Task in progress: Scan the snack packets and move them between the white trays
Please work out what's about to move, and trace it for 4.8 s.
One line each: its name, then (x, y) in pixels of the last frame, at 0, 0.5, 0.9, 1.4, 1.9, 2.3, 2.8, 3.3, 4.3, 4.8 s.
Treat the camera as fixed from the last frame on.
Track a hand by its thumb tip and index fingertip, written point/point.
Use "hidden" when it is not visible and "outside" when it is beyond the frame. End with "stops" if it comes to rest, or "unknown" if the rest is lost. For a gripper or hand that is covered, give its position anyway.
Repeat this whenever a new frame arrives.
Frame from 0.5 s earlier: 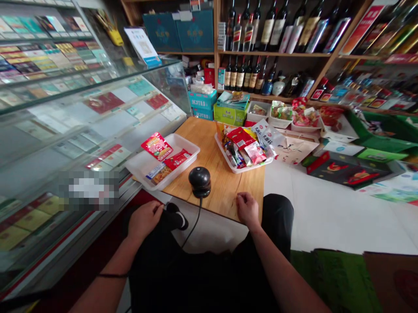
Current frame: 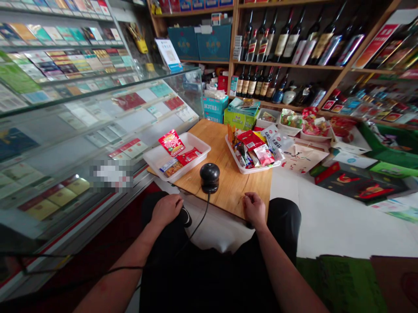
red snack packet: (189, 156) (189, 156) (189, 156) (189, 156) (189, 156) (189, 156) (189, 153) (188, 155) (198, 148) (196, 138)
left hand: (182, 200)/(181, 204) (183, 202)/(183, 204) (183, 201)/(183, 203) (187, 195)/(188, 198) (175, 145)/(175, 146) (166, 146)/(167, 148) (173, 142)/(176, 144) (172, 144)/(174, 147) (190, 140)/(193, 141) (194, 131)/(195, 133)
right hand: (246, 196)/(245, 195) (246, 197)/(245, 196) (244, 196)/(243, 195) (242, 195)/(242, 195) (238, 192)/(240, 194) (224, 156)/(227, 156) (188, 151)/(185, 148) (187, 157)/(188, 153) (213, 152)/(216, 157) (228, 147)/(228, 151)

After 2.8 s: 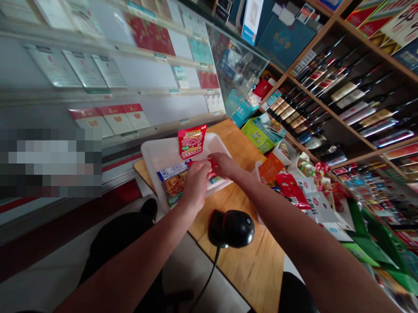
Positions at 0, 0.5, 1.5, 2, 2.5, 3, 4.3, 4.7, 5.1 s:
red snack packet: (210, 169) (208, 172) (258, 202) (278, 199) (278, 175) (253, 174) (254, 172) (290, 175) (308, 192)
left hand: (213, 162)/(214, 164) (210, 163)/(209, 168) (340, 262)/(304, 232) (381, 265)/(337, 234) (350, 244)/(317, 219) (276, 207)/(266, 208) (274, 198)/(265, 200) (321, 206)/(309, 204) (334, 213)/(328, 210)
right hand: (212, 168)/(208, 159) (205, 175)/(208, 167) (316, 259)/(310, 262) (330, 247)/(324, 251) (304, 222)/(296, 216) (279, 211)/(274, 202) (279, 208)/(274, 201) (327, 218)/(318, 212) (342, 226)/(334, 221)

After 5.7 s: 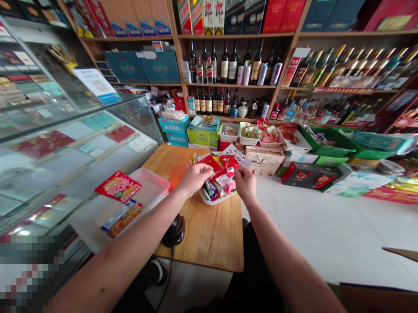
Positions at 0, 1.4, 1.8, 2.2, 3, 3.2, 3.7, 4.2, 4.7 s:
blue and white stick packet: (118, 215) (118, 215) (118, 215) (120, 208) (121, 208) (114, 200) (139, 204) (137, 209) (145, 209)
left hand: (215, 172)/(214, 172) (100, 295)/(104, 301) (108, 224)/(110, 223) (110, 219)/(111, 217) (116, 217)/(114, 217) (114, 209)/(116, 209) (137, 215)/(138, 211) (138, 213)/(141, 207) (142, 211)/(143, 209)
right hand: (237, 172)/(234, 172) (244, 234)/(245, 233) (242, 231)/(244, 230) (238, 226)/(243, 226) (236, 226)/(241, 225) (231, 224)/(238, 224) (153, 203)/(160, 194) (151, 202)/(152, 198) (160, 202)/(163, 200)

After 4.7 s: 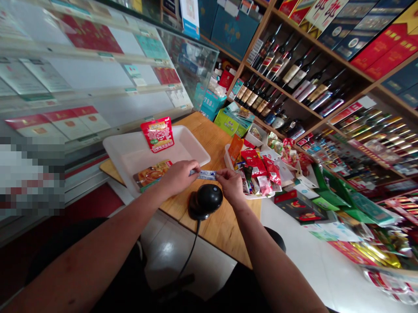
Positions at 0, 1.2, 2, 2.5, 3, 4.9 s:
blue and white stick packet: (206, 175) (226, 169) (255, 173) (240, 239) stops
thin green stick packet: (152, 184) (152, 184) (152, 184) (152, 184) (152, 184) (143, 186)
left hand: (199, 174)/(200, 174) (222, 166)/(218, 158) (219, 167)/(217, 168) (171, 162)/(171, 162) (154, 173)/(154, 174) (151, 165)/(154, 162)
right hand: (216, 175)/(216, 173) (245, 172)/(243, 171) (262, 174)/(262, 170) (200, 163)/(197, 162) (166, 172)/(167, 175) (145, 170)/(149, 171)

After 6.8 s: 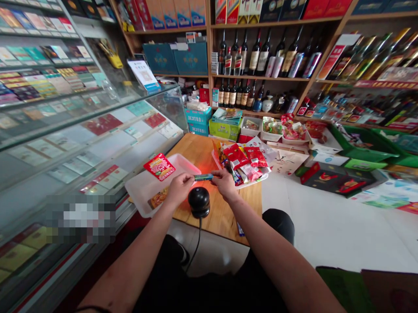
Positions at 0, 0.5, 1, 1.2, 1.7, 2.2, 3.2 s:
blue and white stick packet: (240, 230) (240, 230) (240, 230) (240, 230) (240, 230) (240, 230) (238, 213)
thin green stick packet: (203, 177) (204, 180) (206, 182) (207, 182) (233, 171) (245, 177) (240, 176)
left hand: (196, 178)/(196, 180) (197, 179)/(197, 182) (200, 179)/(199, 183) (201, 177)/(200, 182) (227, 173)/(226, 174) (243, 183)/(240, 186) (232, 206)/(232, 205)
right hand: (212, 178)/(211, 173) (213, 180)/(210, 178) (214, 184)/(211, 181) (216, 183)/(213, 181) (242, 173)/(240, 170) (251, 175)/(251, 174) (240, 218)/(241, 206)

